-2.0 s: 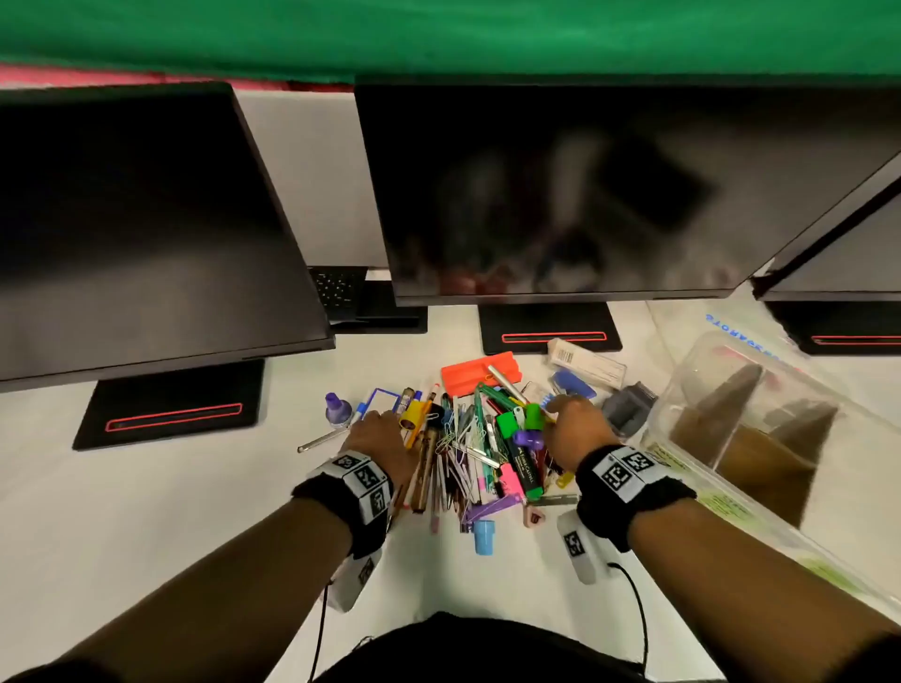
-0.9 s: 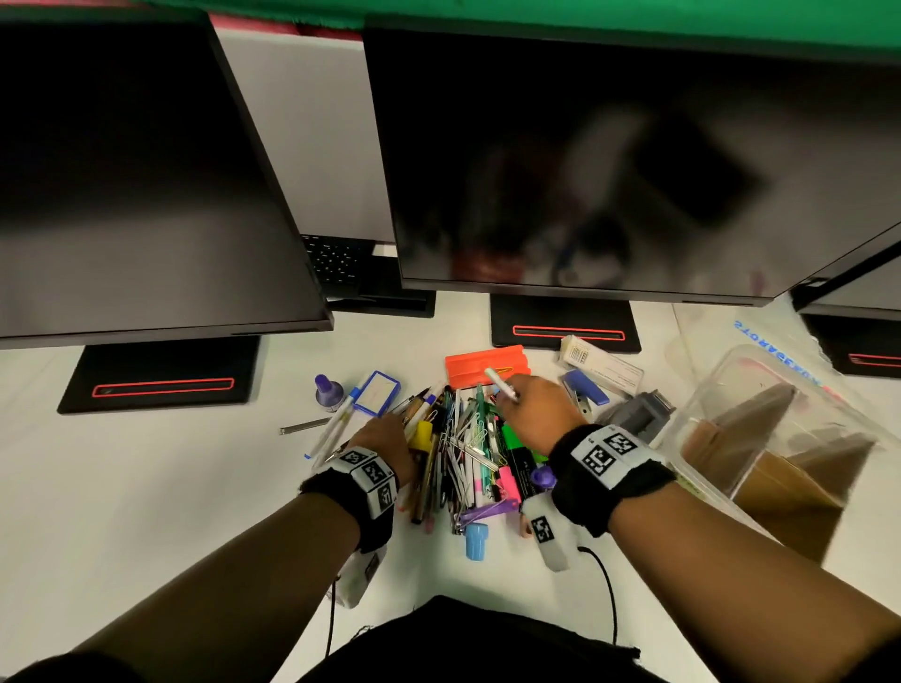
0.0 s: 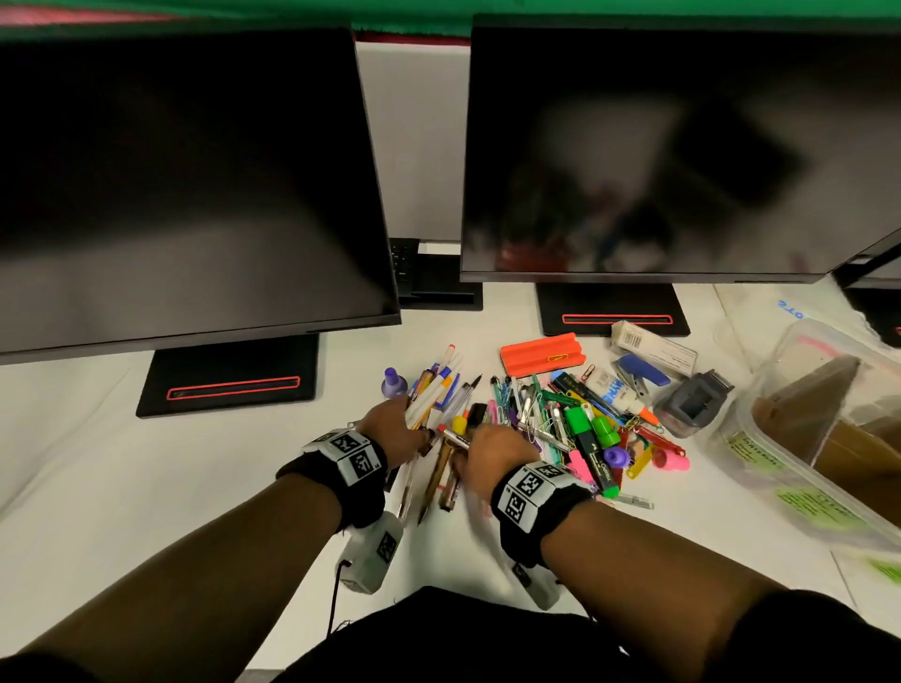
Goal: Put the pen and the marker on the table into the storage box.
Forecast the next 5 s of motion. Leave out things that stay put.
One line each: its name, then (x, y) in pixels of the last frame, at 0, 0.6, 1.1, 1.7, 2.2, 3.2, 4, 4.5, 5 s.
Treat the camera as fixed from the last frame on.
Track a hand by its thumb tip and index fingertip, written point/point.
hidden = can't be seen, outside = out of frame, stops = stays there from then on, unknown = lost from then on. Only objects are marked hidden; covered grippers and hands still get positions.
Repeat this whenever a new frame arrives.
bunch of white and orange pens: (429, 394) (439, 414) (422, 404) (397, 417) (487, 359) (750, 347) (772, 361) (756, 369) (757, 389)
bunch of pens, pencil and dark marker: (453, 448) (465, 441) (465, 419) (435, 408) (570, 406) (785, 426) (809, 426) stops
clear storage box with dividers: (824, 434) (824, 434) (824, 434) (824, 434) (824, 434) (824, 434) (839, 448) (835, 443) (844, 441)
left hand: (431, 430)/(420, 410) (427, 444)/(418, 421) (427, 438)/(411, 428) (394, 457)/(385, 436) (497, 401)/(482, 382) (820, 395)/(792, 368) (830, 401)/(799, 366) (811, 407)/(775, 397) (797, 406)/(804, 369)
right hand: (465, 456)/(482, 441) (496, 466)/(499, 440) (449, 428)/(461, 439) (451, 428)/(457, 421) (541, 398)/(553, 401) (818, 382)/(803, 385) (852, 532)/(821, 503) (858, 522)/(823, 500) (862, 524)/(823, 500)

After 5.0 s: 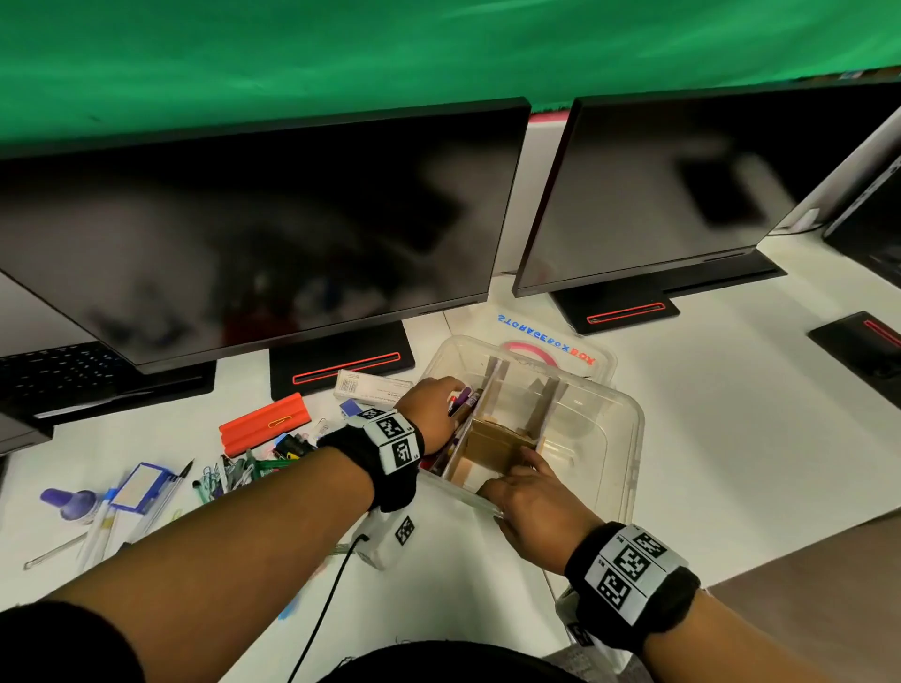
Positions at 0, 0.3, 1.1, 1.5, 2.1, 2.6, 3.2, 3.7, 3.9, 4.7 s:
bunch of green and pink highlighters: (307, 503) (307, 503) (307, 503) (307, 503) (307, 503) (298, 496) (242, 508) (267, 501) (269, 514) (273, 491)
bunch of thin white, green and orange pens: hidden hidden hidden hidden (229, 524) (233, 530) (201, 558) (210, 553) (222, 548) (224, 506)
clear storage box with dividers: (529, 430) (523, 428) (516, 428) (517, 422) (511, 433) stops
left hand: (452, 415)/(461, 380) (433, 455)/(435, 459) (429, 458)/(431, 454) (425, 433)/(444, 427) (166, 507)/(187, 493) (233, 526)/(254, 504) (183, 531)/(204, 516) (222, 539)/(205, 519) (235, 543)/(217, 515) (234, 542)/(223, 524)
right hand: (501, 509)/(481, 495) (500, 505)/(476, 496) (491, 510)/(466, 499) (493, 501)/(472, 500) (329, 517)/(321, 512) (295, 539)/(314, 501) (257, 526)/(248, 528) (283, 515)/(289, 493) (290, 518)/(298, 492) (276, 517)/(291, 501)

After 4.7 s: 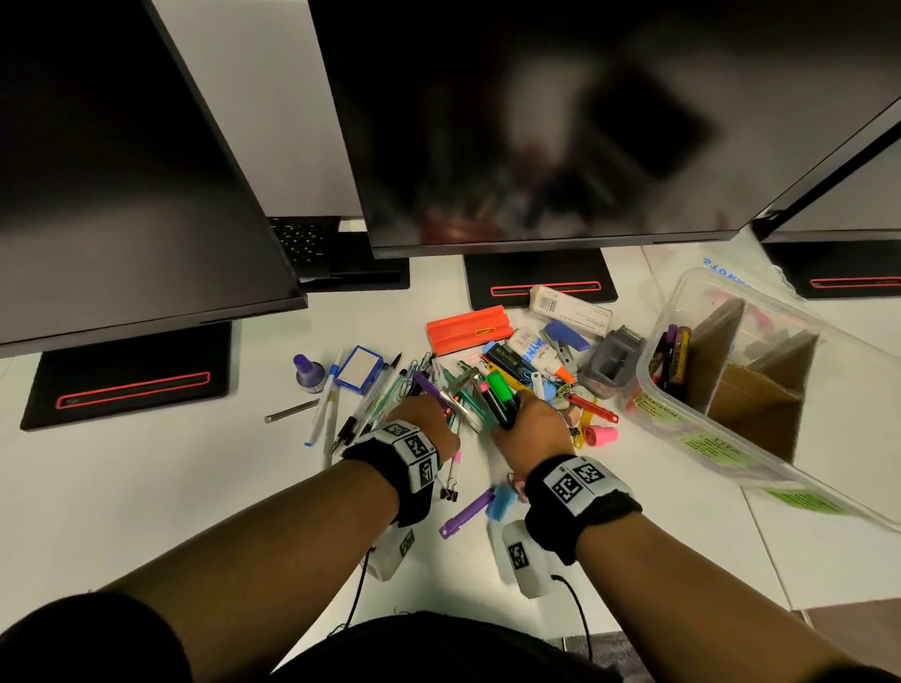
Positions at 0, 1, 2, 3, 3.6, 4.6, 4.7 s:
bunch of green and pink highlighters: (500, 400) (493, 395) (593, 347) (656, 364) (661, 349) stops
bunch of thin white, green and orange pens: (442, 404) (433, 403) (408, 371) (429, 352) (660, 296) (684, 353) (687, 350)
clear storage box with dividers: (771, 394) (771, 394) (771, 394) (771, 394) (771, 394) (746, 389) (746, 388)
left hand: (450, 439)/(432, 420) (417, 419)/(414, 408) (383, 393)/(372, 381) (409, 368)/(395, 376) (662, 321)/(648, 345) (683, 374)/(660, 353) (688, 377)/(667, 353)
right hand: (498, 426)/(508, 413) (480, 421)/(500, 421) (547, 374)/(557, 376) (673, 342)/(679, 343) (710, 466)/(698, 439) (735, 445)/(699, 434) (735, 443)/(703, 436)

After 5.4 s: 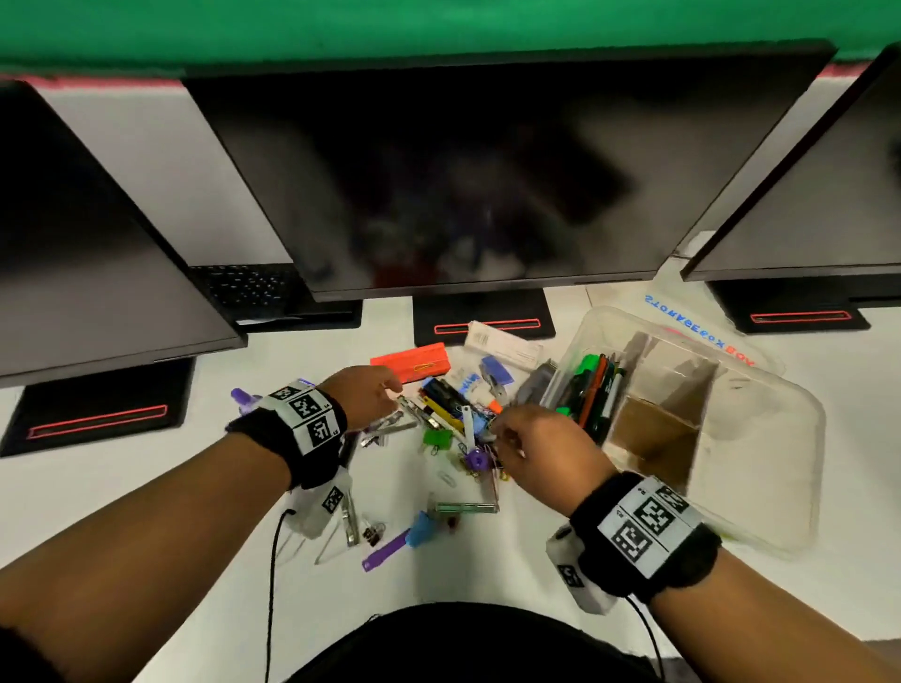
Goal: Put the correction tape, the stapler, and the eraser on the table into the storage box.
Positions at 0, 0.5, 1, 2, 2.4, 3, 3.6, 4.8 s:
blue and black highlighter: (452, 401) (452, 401) (452, 401) (452, 401) (404, 419) (404, 407) (410, 424) (516, 448)
white pens with blue trim: (260, 436) (260, 436) (260, 436) (260, 436) (260, 436) (294, 407) (277, 431) (342, 442)
left hand: (392, 404)/(399, 391) (337, 443)/(354, 423) (385, 454)/(412, 421) (385, 457)/(405, 441) (378, 455)/(401, 439) (273, 431)/(280, 408) (261, 458)/(254, 412) (339, 452)/(319, 450)
right hand: (502, 439)/(495, 439) (449, 470)/(457, 420) (444, 456)/(433, 452) (445, 392)/(456, 392) (413, 411)/(421, 402) (408, 424)/(417, 415) (412, 441)/(425, 431) (516, 460)/(522, 448)

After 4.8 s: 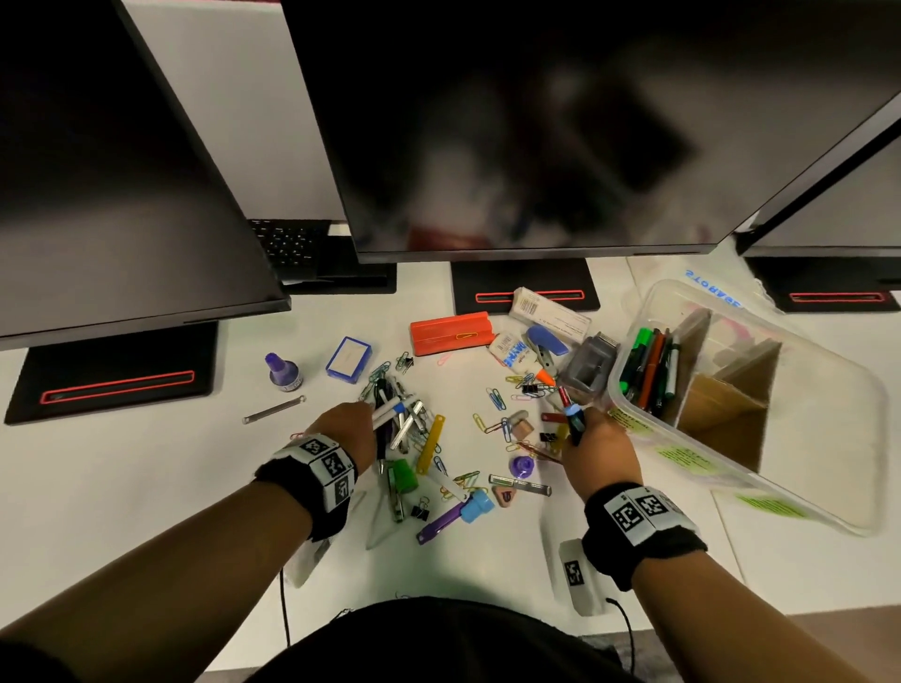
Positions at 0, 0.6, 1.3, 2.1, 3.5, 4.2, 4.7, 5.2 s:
blue and black highlighter: (576, 423) (580, 444) (518, 391) (435, 484) (606, 360) stops
white pens with blue trim: (389, 411) (388, 395) (352, 375) (315, 459) (642, 312) (642, 353) stops
clear storage box with dividers: (746, 403) (746, 403) (746, 403) (746, 403) (749, 403) (745, 399) (717, 392) (717, 392)
left hand: (390, 422)/(364, 420) (385, 420)/(373, 408) (347, 399)/(341, 400) (286, 477)/(303, 452) (655, 352)/(642, 344) (622, 369)/(637, 350) (391, 377)/(403, 370) (308, 353)/(323, 335)
right hand: (575, 434)/(578, 422) (578, 454)/(577, 429) (504, 404)/(504, 397) (449, 487)/(408, 462) (710, 485)/(691, 461) (711, 472)/(695, 477) (607, 402)/(609, 407) (507, 392)/(535, 353)

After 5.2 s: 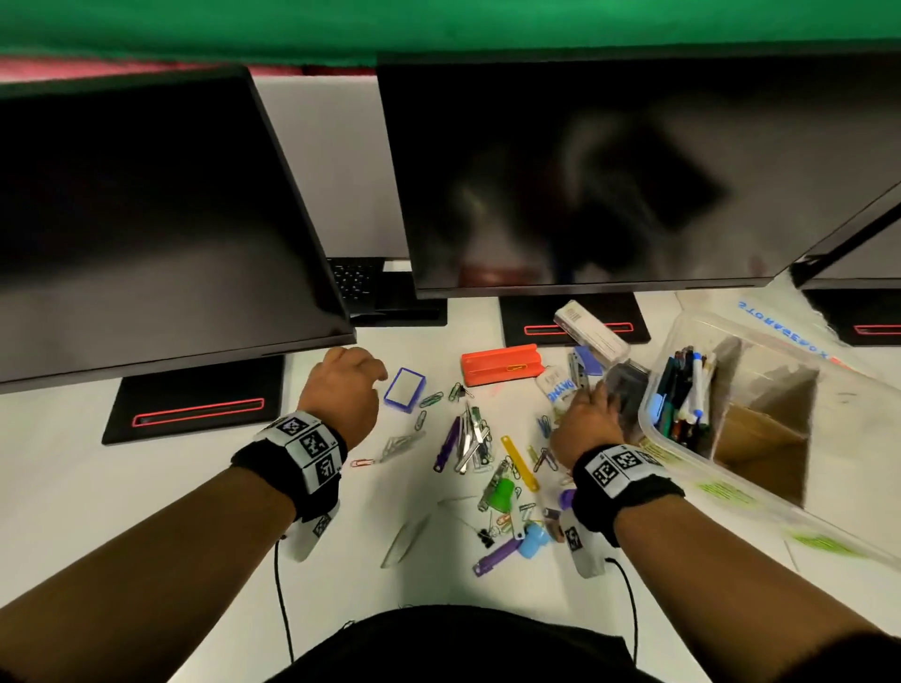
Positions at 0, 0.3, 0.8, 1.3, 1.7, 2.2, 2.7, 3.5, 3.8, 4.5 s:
orange plastic case: (501, 365) (501, 365) (501, 365) (507, 363) (504, 364) (563, 345) (607, 353) (700, 346) (846, 372) (822, 437)
gray and black stapler: (626, 390) (615, 392) (599, 389) (581, 385) (828, 382) hidden hidden hidden (798, 455) (798, 455)
small purple bottle: (347, 404) (350, 408) (417, 421) hidden hidden hidden (427, 422) (427, 422) (427, 422) hidden
left hand: (371, 384)/(383, 367) (338, 408)/(352, 390) (433, 415)/(430, 398) (481, 373)/(481, 359) (488, 387)/(483, 361) (542, 357)/(550, 320) (601, 376)/(598, 321) (702, 375)/(702, 312) (693, 401)/(701, 352) (598, 347)/(594, 331)
right hand: (559, 425)/(585, 386) (559, 432)/(582, 398) (561, 413)/(585, 389) (558, 393)/(586, 361) (811, 360)/(846, 333) (812, 442)/(823, 458) (817, 412)/(816, 397) (775, 342)/(758, 333) outside (842, 414)/(855, 404)

